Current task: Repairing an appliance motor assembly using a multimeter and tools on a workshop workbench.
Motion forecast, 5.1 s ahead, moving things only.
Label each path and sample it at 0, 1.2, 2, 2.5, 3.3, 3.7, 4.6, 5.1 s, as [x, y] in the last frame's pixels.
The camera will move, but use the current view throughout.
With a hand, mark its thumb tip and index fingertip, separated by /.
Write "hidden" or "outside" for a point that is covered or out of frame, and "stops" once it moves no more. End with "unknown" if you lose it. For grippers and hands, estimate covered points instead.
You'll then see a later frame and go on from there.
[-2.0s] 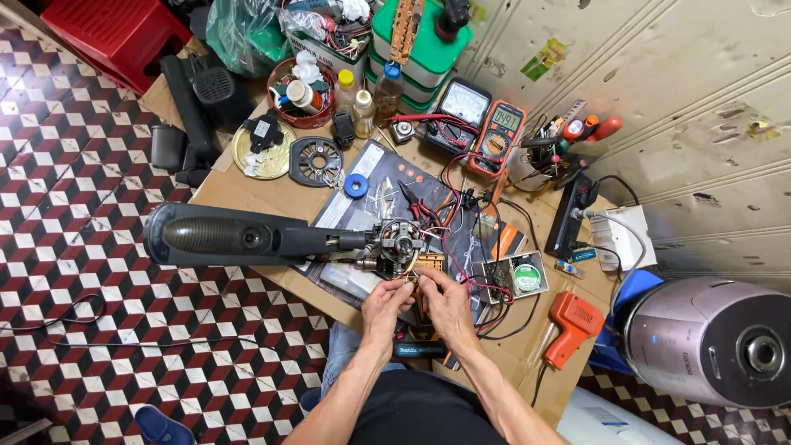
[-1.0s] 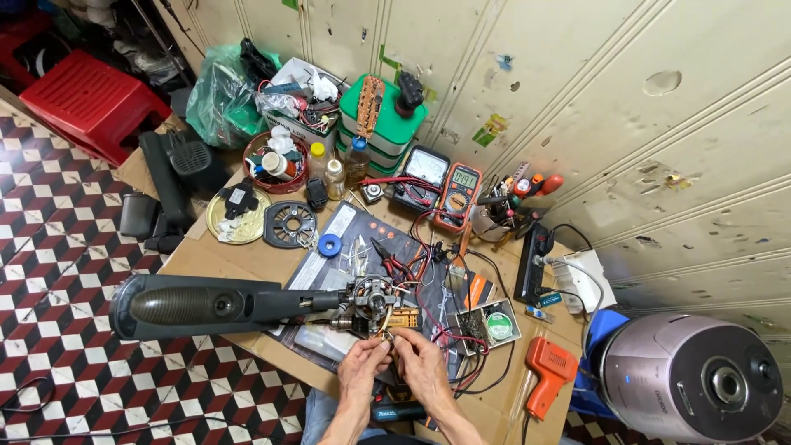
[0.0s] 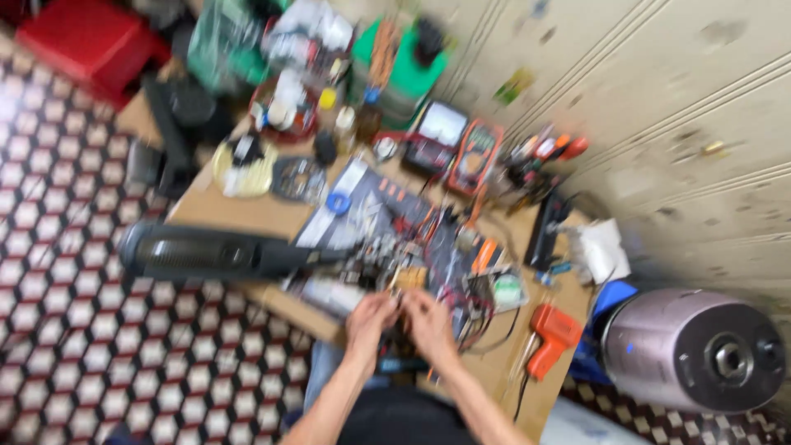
right hand: [407, 297]/[399, 291] [394, 308]/[389, 293] [389, 306]/[384, 294] [397, 313]/[392, 295] [402, 321]/[396, 297] [402, 321]/[399, 300] [397, 320]/[392, 301] [394, 313]/[390, 291]

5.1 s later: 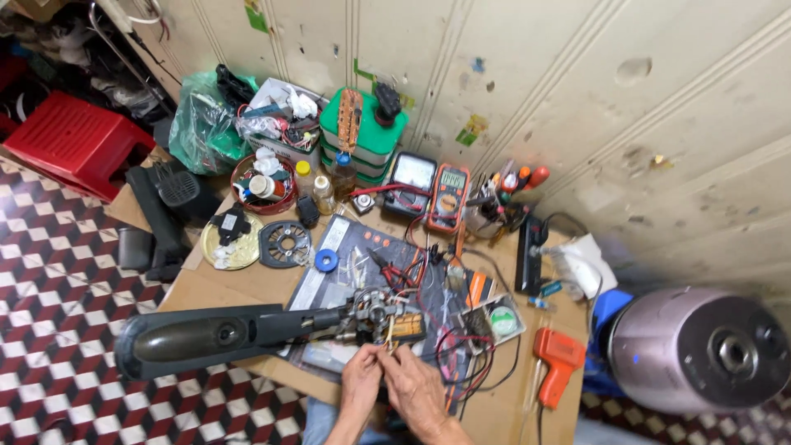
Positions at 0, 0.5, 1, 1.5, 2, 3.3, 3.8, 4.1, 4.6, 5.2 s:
right hand: [388, 371]/[381, 349] [376, 379]/[372, 353] [375, 380]/[375, 358] [378, 378]/[380, 358] [385, 368]/[392, 347] [384, 366]/[384, 352] [393, 364]/[393, 355] [405, 362]/[398, 355] [408, 362]/[399, 354] [403, 353]/[394, 346]

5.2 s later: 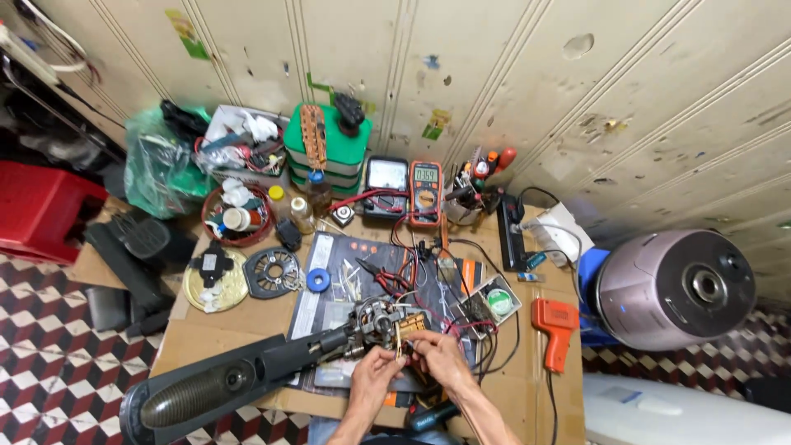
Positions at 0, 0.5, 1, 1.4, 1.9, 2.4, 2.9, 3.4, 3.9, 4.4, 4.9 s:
right hand: [416, 342]/[406, 338] [419, 342]/[407, 339] [421, 343]/[411, 339] [419, 345]/[408, 338] [417, 343]/[407, 339] [421, 357]/[414, 351] [407, 361]/[404, 361] [407, 359]/[409, 361] [408, 360]/[415, 362] [410, 359]/[421, 360] [409, 359]/[421, 360]

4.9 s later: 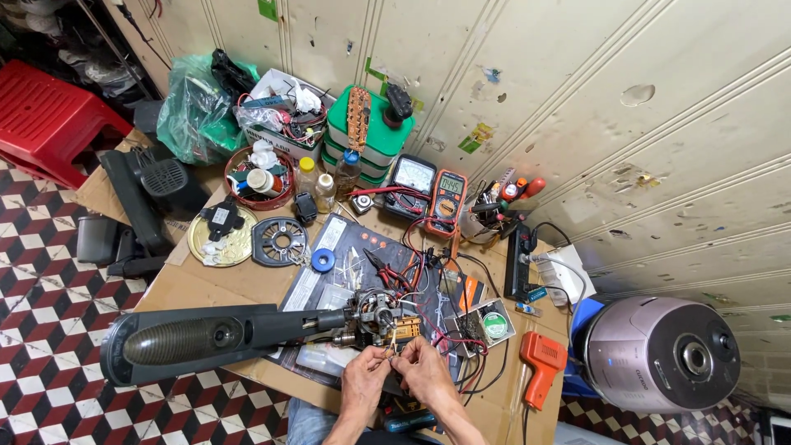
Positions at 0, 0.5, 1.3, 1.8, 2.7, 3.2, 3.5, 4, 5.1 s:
black multimeter probe: [403, 375] [401, 375] [402, 377] [400, 376] [412, 379] [412, 376] [421, 376] stops

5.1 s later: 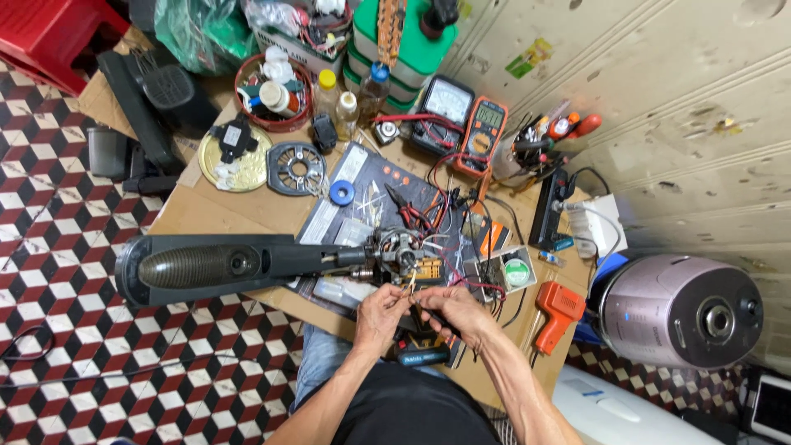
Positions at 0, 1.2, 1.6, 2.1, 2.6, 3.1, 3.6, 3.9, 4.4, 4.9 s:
black multimeter probe: [438, 319] [437, 319] [436, 320] [437, 316] [433, 315] [432, 315] [420, 301] [417, 310] stops
right hand: [425, 301]/[414, 301] [423, 302]/[415, 300] [423, 302]/[415, 301] [425, 301]/[415, 301] [424, 298]/[413, 296] [422, 298]/[412, 295] [415, 283]/[409, 277] [405, 292]/[399, 285] stops

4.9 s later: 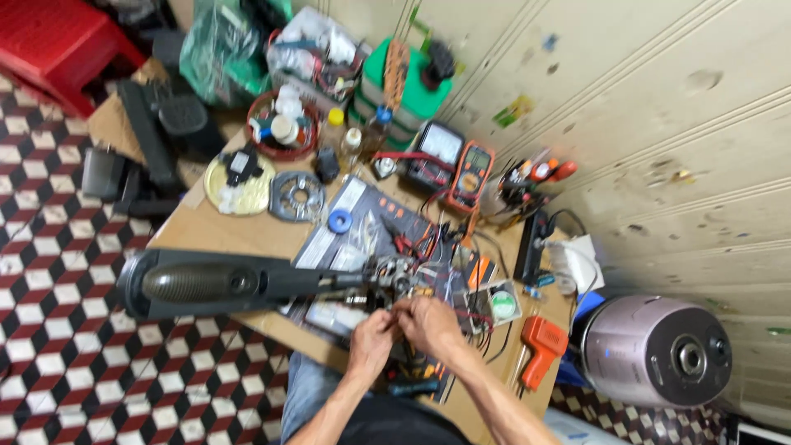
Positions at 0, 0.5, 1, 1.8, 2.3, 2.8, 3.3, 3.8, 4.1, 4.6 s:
red multimeter probe: [387, 333] [385, 335] [376, 360] [378, 367] [374, 364] [376, 364] [376, 357] [368, 348] [370, 343] [373, 341]
black multimeter probe: [414, 337] [417, 337] [419, 336] [422, 352] [415, 348] [415, 347] [416, 343] [459, 308] [441, 295] [443, 279]
left hand: [400, 324]/[396, 327] [390, 332]/[389, 327] [366, 323]/[369, 317] [383, 329]/[382, 320] [378, 326]/[379, 323] [384, 325]/[385, 324] [385, 322]/[385, 322] [382, 319]/[382, 319] stops
right hand: [400, 315]/[396, 310] [404, 312]/[399, 307] [410, 313]/[400, 307] [416, 323]/[411, 336] [402, 324]/[402, 327] [403, 326]/[403, 328] [405, 324]/[404, 328] [460, 285]/[448, 277] [440, 271]/[427, 267] [445, 265]/[432, 256]

